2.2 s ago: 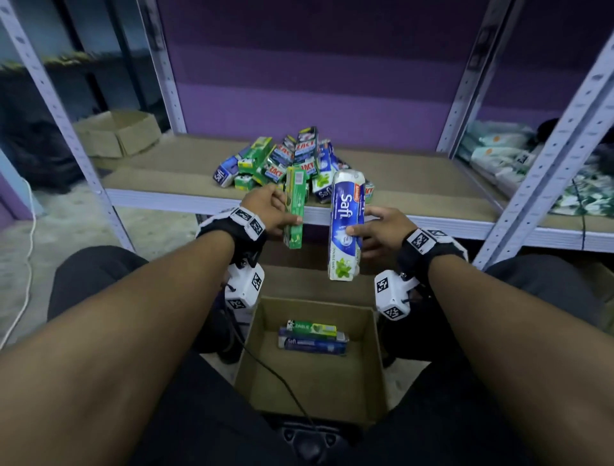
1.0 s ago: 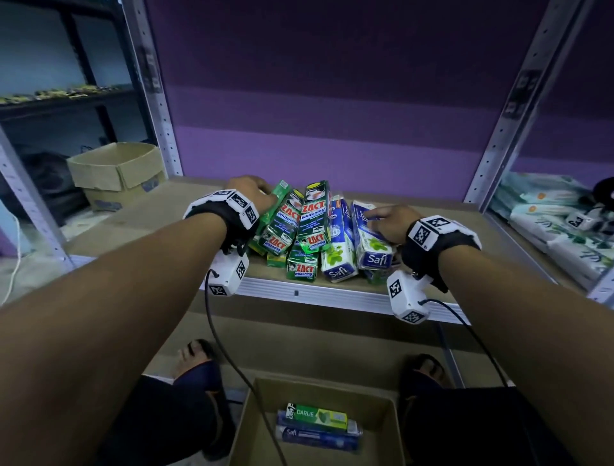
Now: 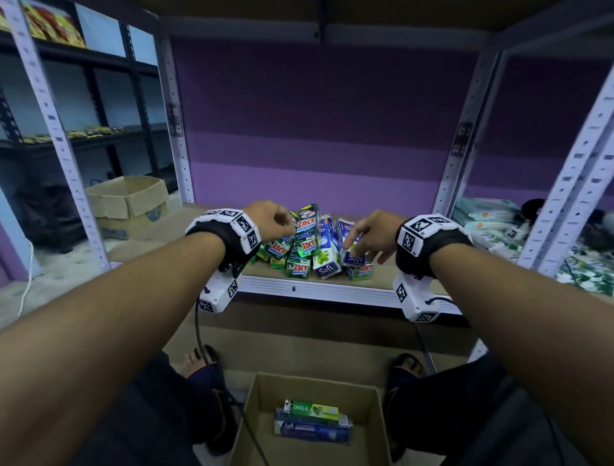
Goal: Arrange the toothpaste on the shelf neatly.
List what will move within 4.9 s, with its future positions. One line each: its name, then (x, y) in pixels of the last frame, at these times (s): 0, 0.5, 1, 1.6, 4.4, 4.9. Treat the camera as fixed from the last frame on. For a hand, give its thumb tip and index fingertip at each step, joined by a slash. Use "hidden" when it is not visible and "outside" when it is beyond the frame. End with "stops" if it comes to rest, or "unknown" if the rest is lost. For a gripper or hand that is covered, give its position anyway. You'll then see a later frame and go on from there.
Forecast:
green and yellow Darlie toothpaste box: (312, 410) (312, 410) (312, 410) (310, 406) outside (333, 465)
blue Safi toothpaste box: (313, 429) (313, 429) (313, 429) (313, 429) (294, 455) (298, 446)
left hand: (295, 229)/(291, 229) (300, 296)/(300, 300) (288, 369)/(289, 370) (285, 411)/(281, 408) (288, 465)/(283, 453) outside/(286, 442)
right hand: (350, 254)/(347, 251) (342, 327)/(340, 320) (334, 395)/(332, 392) (328, 414)/(324, 404) outside outside/(339, 452)

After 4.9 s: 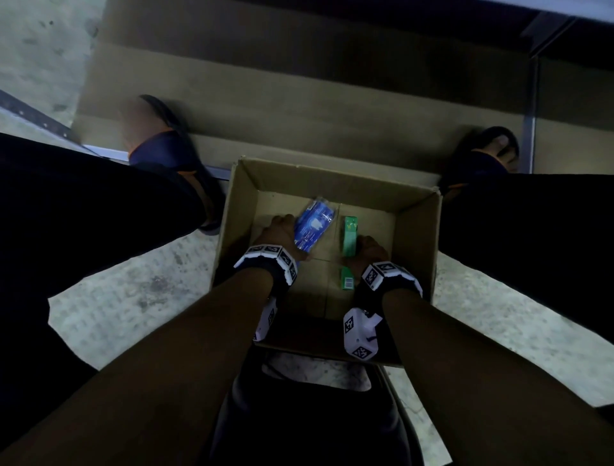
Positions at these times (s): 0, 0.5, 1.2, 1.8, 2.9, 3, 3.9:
green and yellow Darlie toothpaste box: (349, 252) (344, 254) (351, 233) (361, 210) hidden hidden hidden
blue Safi toothpaste box: (309, 232) (306, 232) (303, 226) (304, 212) hidden hidden hidden
left hand: (308, 257)/(294, 228) (301, 254)/(295, 228) (298, 249)/(290, 224) (300, 237)/(289, 197) unknown
right hand: (341, 258)/(357, 239) (335, 259)/(351, 240) (342, 243)/(359, 226) (346, 232)/(366, 201) unknown

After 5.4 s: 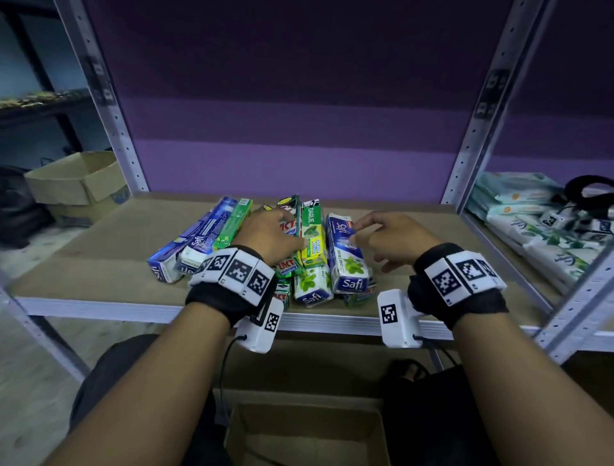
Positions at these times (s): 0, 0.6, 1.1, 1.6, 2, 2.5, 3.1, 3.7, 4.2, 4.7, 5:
blue and white Safi mint toothpaste box: (346, 254) (346, 254) (346, 254) (346, 254) (346, 254) (346, 254) (346, 254) (346, 254) (347, 253) (359, 254) (370, 257)
blue and white Safi mint toothpaste box: (312, 279) (312, 279) (312, 279) (312, 279) (312, 279) (312, 279) (312, 279) (312, 279) (314, 256) stops
green and yellow Darlie toothpaste box: (312, 233) (312, 233) (288, 232) (285, 229) (236, 204) (211, 214) (213, 220) stops
dark green Zact toothpaste box: (287, 223) (279, 219) (251, 203) (212, 195) (191, 201) (187, 211) (190, 210) (177, 226) stops
left hand: (307, 239)/(295, 214) (288, 220)/(278, 202) (258, 208)/(248, 192) (219, 204)/(210, 189) (190, 211)/(183, 198) (182, 216)/(184, 213) (180, 208)/(188, 208) (292, 226)/(295, 222) (306, 253)/(305, 243) (328, 245)/(308, 232) (321, 249)/(305, 229)
right hand: (351, 235)/(353, 231) (322, 226)/(328, 222) (275, 246)/(292, 222) (272, 238)/(279, 220) (235, 210)/(231, 191) (194, 209)/(193, 204) (235, 208)/(230, 208) (346, 238)/(346, 234) (327, 254)/(345, 236) (359, 254)/(355, 232) (377, 257)/(364, 235)

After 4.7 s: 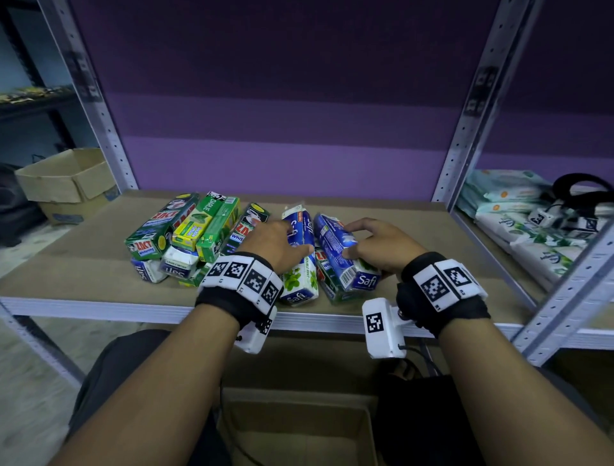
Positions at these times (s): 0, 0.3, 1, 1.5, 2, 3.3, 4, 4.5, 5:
blue and white Safi mint toothpaste box: (344, 253) (356, 256) (391, 260) (377, 259) (434, 272) (364, 257) (358, 243) (370, 243) (370, 243)
blue and white Safi mint toothpaste box: (299, 254) (298, 253) (299, 235) (284, 213) (260, 211) (276, 210) (291, 210) (289, 199) (306, 188)
dark green Zact toothpaste box: (332, 279) (332, 279) (332, 279) (332, 279) (312, 266) (300, 270) stops
left hand: (314, 244)/(294, 231) (307, 247)/(291, 228) (303, 231)/(284, 207) (280, 209)/(272, 197) (255, 205)/(249, 195) (272, 206)/(263, 196) (288, 211)/(276, 199) (296, 211)/(279, 200) (309, 199)/(287, 192)
right hand: (344, 253)/(340, 231) (363, 256)/(350, 234) (415, 253)/(389, 242) (369, 243)/(360, 238) (325, 268)/(326, 260) (381, 254)/(359, 246) (374, 249)/(356, 238) (344, 197)/(339, 191) (344, 231)/(341, 198)

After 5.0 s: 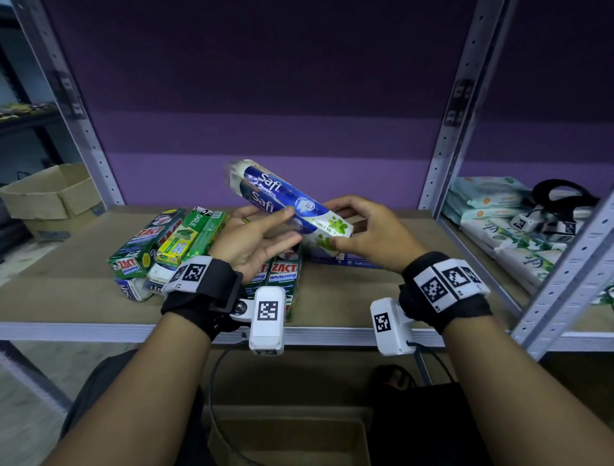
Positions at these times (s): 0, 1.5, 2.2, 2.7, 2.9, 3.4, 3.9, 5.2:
blue and white Safi mint toothpaste box: (347, 257) (347, 257) (347, 257) (347, 257) (342, 248) (337, 241) stops
blue and white Safi mint toothpaste box: (290, 202) (364, 285) (352, 285) (346, 270) (344, 266) (341, 258) (342, 256) (372, 255)
green and yellow Darlie toothpaste box: (183, 236) (183, 236) (183, 236) (183, 236) (183, 236) (183, 236) (183, 236) (162, 243)
left hand: (293, 213)/(272, 206) (329, 298)/(317, 275) (320, 290)/(313, 264) (306, 273)/(299, 257) (306, 270)/(297, 256) (307, 258)/(296, 257) (296, 247)/(298, 251) (152, 239)/(134, 234)
right hand: (329, 243)/(325, 210) (406, 298)/(401, 272) (373, 299)/(356, 273) (366, 270)/(357, 243) (362, 266)/(362, 245) (359, 253)/(355, 235) (356, 261)/(350, 234) (187, 230)/(193, 217)

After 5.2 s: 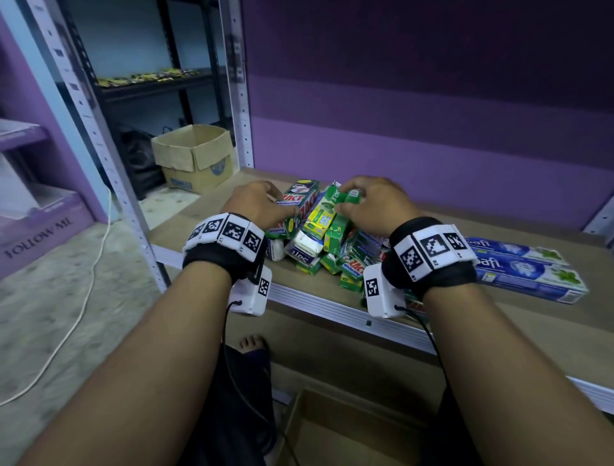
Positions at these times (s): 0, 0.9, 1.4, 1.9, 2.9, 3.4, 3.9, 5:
green and yellow Darlie toothpaste box: (322, 212) (321, 213) (318, 210) (318, 199) (422, 263) (406, 253) stops
blue Safi toothpaste box: (306, 244) (306, 244) (306, 244) (306, 244) (306, 244) (306, 244) (298, 229) (314, 197)
dark green Zact toothpaste box: (293, 205) (263, 213) (267, 213) (276, 205) stops
blue Safi toothpaste box: (277, 248) (277, 248) (277, 248) (277, 248) (277, 248) (292, 222) (263, 207) (256, 192)
left hand: (299, 206)/(280, 198) (259, 225)/(250, 213) (261, 228)/(254, 220) (270, 220)/(265, 218) (291, 230)/(288, 219) (284, 219)/(286, 214) (254, 202)/(256, 200) (249, 188)/(250, 187)
right hand: (335, 204)/(339, 192) (326, 209)/(328, 196) (304, 206)/(311, 208) (307, 204)/(309, 202) (395, 243)/(389, 243) (371, 218)/(362, 215) (303, 247)/(287, 219) (328, 196)/(332, 174)

